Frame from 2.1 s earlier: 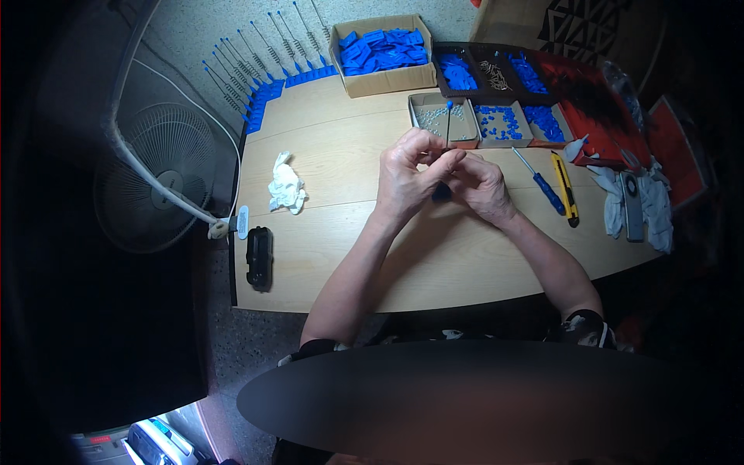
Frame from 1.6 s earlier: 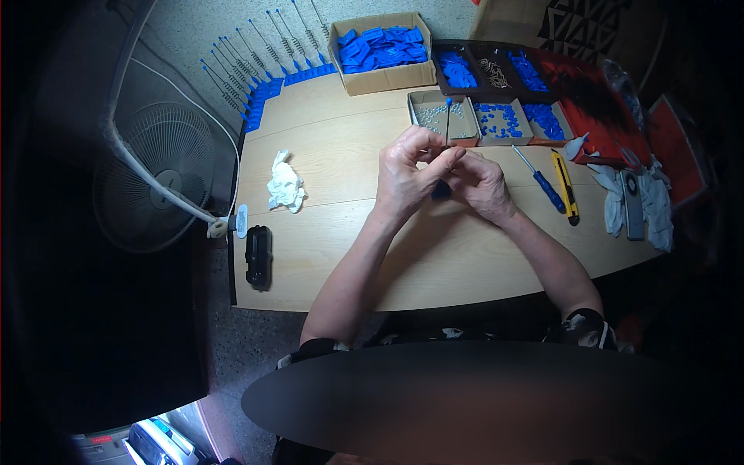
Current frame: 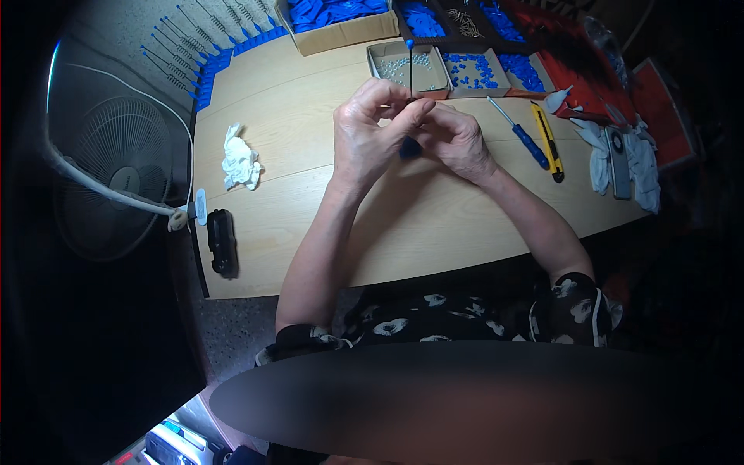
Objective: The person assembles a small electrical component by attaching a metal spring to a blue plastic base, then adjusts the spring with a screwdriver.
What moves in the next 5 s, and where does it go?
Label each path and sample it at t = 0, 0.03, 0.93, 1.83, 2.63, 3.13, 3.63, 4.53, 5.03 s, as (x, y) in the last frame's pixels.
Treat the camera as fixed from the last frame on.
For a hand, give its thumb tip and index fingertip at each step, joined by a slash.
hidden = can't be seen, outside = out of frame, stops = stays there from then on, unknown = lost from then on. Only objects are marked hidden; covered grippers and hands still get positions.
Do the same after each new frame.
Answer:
metal spring antenna with blue plastic base: (412, 101) (411, 102) (409, 101) (424, 121) (363, 169) (357, 173) (346, 170) (408, 111) (418, 101)
left hand: (419, 106)/(412, 105) (419, 106)/(411, 106) (418, 106)/(410, 104) (412, 206)/(398, 143) (369, 227)/(368, 193) (362, 234)/(362, 199) (358, 227)/(353, 187) (406, 159)/(404, 139) (429, 142)/(426, 130)
right hand: (416, 135)/(410, 121) (416, 135)/(410, 121) (414, 133)/(408, 120) (416, 155)/(413, 150) (336, 192)/(338, 167) (331, 193)/(336, 170) (323, 191)/(328, 169) (403, 122)/(409, 106) (486, 110)/(492, 89)

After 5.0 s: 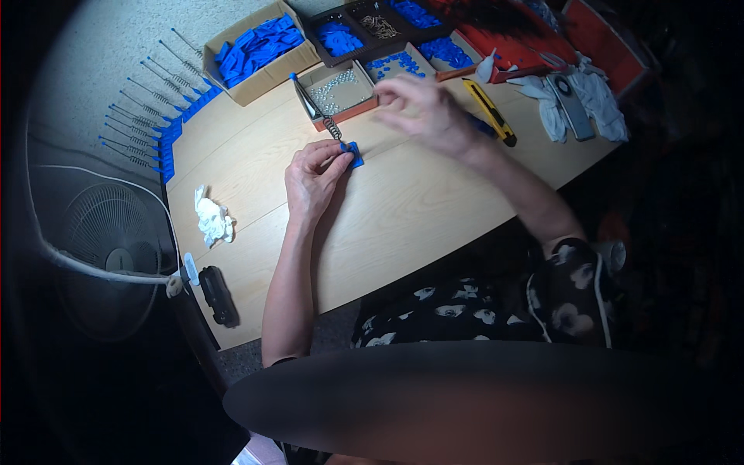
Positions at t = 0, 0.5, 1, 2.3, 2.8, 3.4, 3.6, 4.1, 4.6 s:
metal spring antenna with blue plastic base: (330, 126) (372, 112) (371, 97) (362, 97) (364, 98) (347, 102) stops
blue-handled screwdriver: (475, 122) (461, 118) (423, 133) (415, 124) (413, 125) (405, 127) stops
left hand: (350, 158)/(345, 148) (392, 143)/(388, 136) (396, 128)/(392, 122) (385, 121)/(380, 118) (388, 121)/(383, 117) (368, 126)/(359, 121) stops
right hand: (385, 114)/(386, 92) (484, 118)/(479, 109) (453, 128)/(454, 119) (438, 110)/(436, 110) (440, 115)/(439, 109) (418, 118)/(417, 108) stops

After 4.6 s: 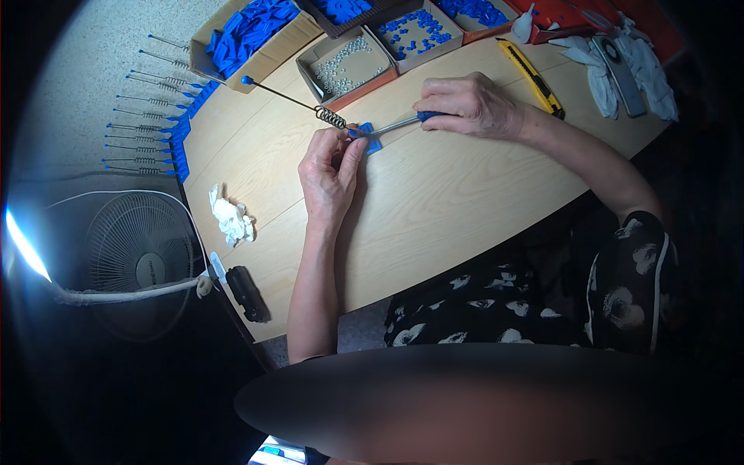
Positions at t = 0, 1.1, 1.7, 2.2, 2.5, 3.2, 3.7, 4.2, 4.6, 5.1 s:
metal spring antenna with blue plastic base: (331, 117) (322, 119) (317, 123) (332, 114) (327, 114) (319, 119) (320, 118) (316, 121) (318, 119) (306, 135)
blue-handled screwdriver: (421, 117) (453, 101) (443, 105) (434, 106) (414, 111) (392, 117) (387, 111) (384, 113) (380, 114) (377, 131)
left hand: (364, 143)/(353, 137) (379, 127)/(376, 121) (373, 132)/(370, 125) (369, 136)/(363, 127) (360, 136)/(349, 137) (344, 143)/(336, 141) (343, 139)/(334, 137) (339, 142)/(331, 140) (337, 141)/(329, 138) (330, 159)/(321, 155)
right hand: (430, 125)/(423, 110) (450, 112)/(447, 100) (445, 114)/(438, 100) (437, 115)/(431, 102) (420, 119)/(414, 103) (403, 126)/(400, 112) (395, 122)/(400, 111) (391, 123)/(397, 111) (389, 124)/(392, 114) (389, 136)/(395, 122)

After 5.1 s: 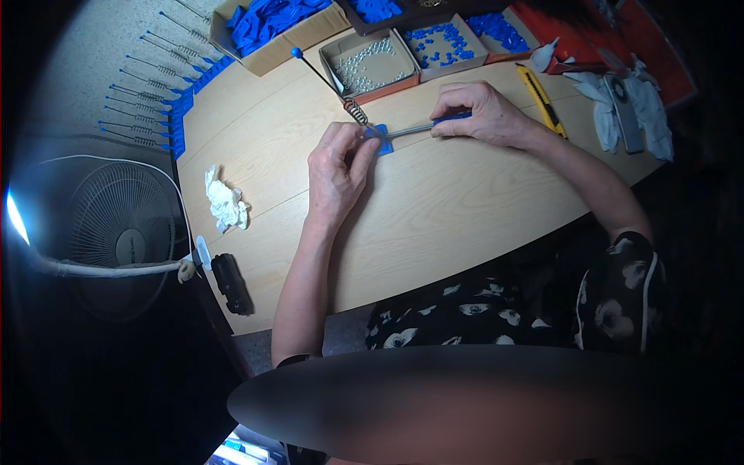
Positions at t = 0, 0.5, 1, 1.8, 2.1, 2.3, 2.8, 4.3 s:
metal spring antenna with blue plastic base: (356, 112) (325, 161) (297, 193) (297, 191) (293, 192) (290, 196) (284, 195) (294, 202)
blue-handled screwdriver: (435, 122) (427, 187) (387, 256) stops
left hand: (375, 141)/(367, 135) (338, 208)/(328, 193) (325, 224)/(313, 205) (325, 221)/(314, 203) (323, 220)/(310, 205) (321, 228)/(309, 210) (319, 229)/(306, 213) (319, 219)/(305, 202)
right hand: (438, 130)/(444, 120) (412, 166)/(411, 132) (275, 212)/(271, 195) (275, 207)/(271, 192) (268, 212)/(264, 196) (266, 214)/(263, 199) (260, 207)/(262, 192) (271, 230)/(266, 217)

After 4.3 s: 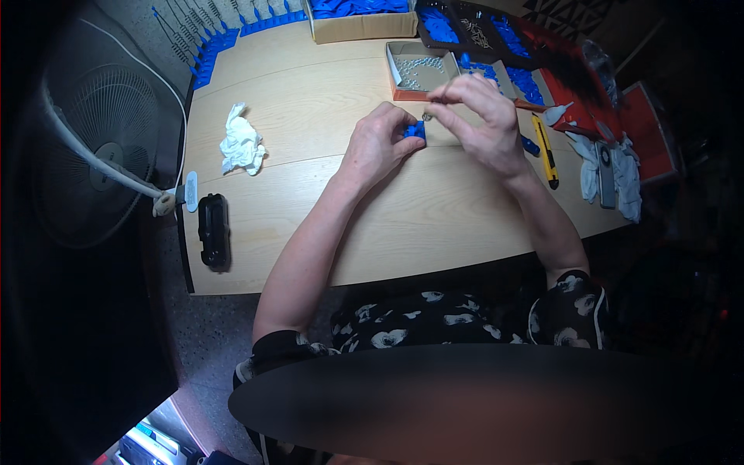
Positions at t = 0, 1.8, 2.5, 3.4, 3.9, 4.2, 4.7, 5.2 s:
metal spring antenna with blue plastic base: (431, 110) (420, 54) (455, 97) (460, 98) (457, 91) stops
blue-handled screwdriver: (525, 143) (559, 145) (554, 144) (551, 148) (550, 152) (548, 153) (547, 152) (543, 147)
left hand: (421, 144)/(410, 127) (485, 106)/(485, 96) (492, 117)/(498, 106) (490, 123)/(494, 112) (486, 126)/(487, 114) (484, 124)/(486, 116) stops
right hand: (429, 113)/(434, 99) (583, 162)/(568, 144) (573, 147)/(556, 153) (559, 161)/(552, 150) (555, 167)/(551, 152) (551, 169)/(553, 151) (549, 169)/(551, 152) (551, 158)/(543, 154)

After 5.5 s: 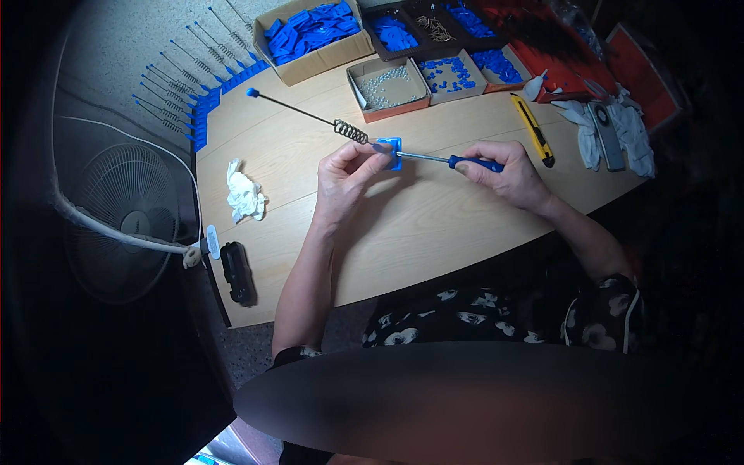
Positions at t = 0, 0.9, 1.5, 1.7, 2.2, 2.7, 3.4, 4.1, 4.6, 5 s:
blue-handled screwdriver: (453, 162) (457, 137) stops
left hand: (383, 157)/(385, 149) (373, 175)/(366, 164) (364, 179)/(354, 161) (364, 177)/(354, 160) (362, 180)/(355, 162) (357, 167)/(350, 157) (367, 152)/(364, 139) (373, 163)/(369, 149) (370, 167)/(367, 153) (368, 166)/(363, 154)
right hand: (460, 168)/(458, 165) (366, 149)/(365, 119) (331, 118)/(330, 111) (337, 132)/(336, 124) (336, 139)/(337, 127) (328, 140)/(333, 129) (348, 122)/(351, 114) (350, 126)/(355, 119) (347, 129)/(354, 122) (341, 137)/(348, 127)

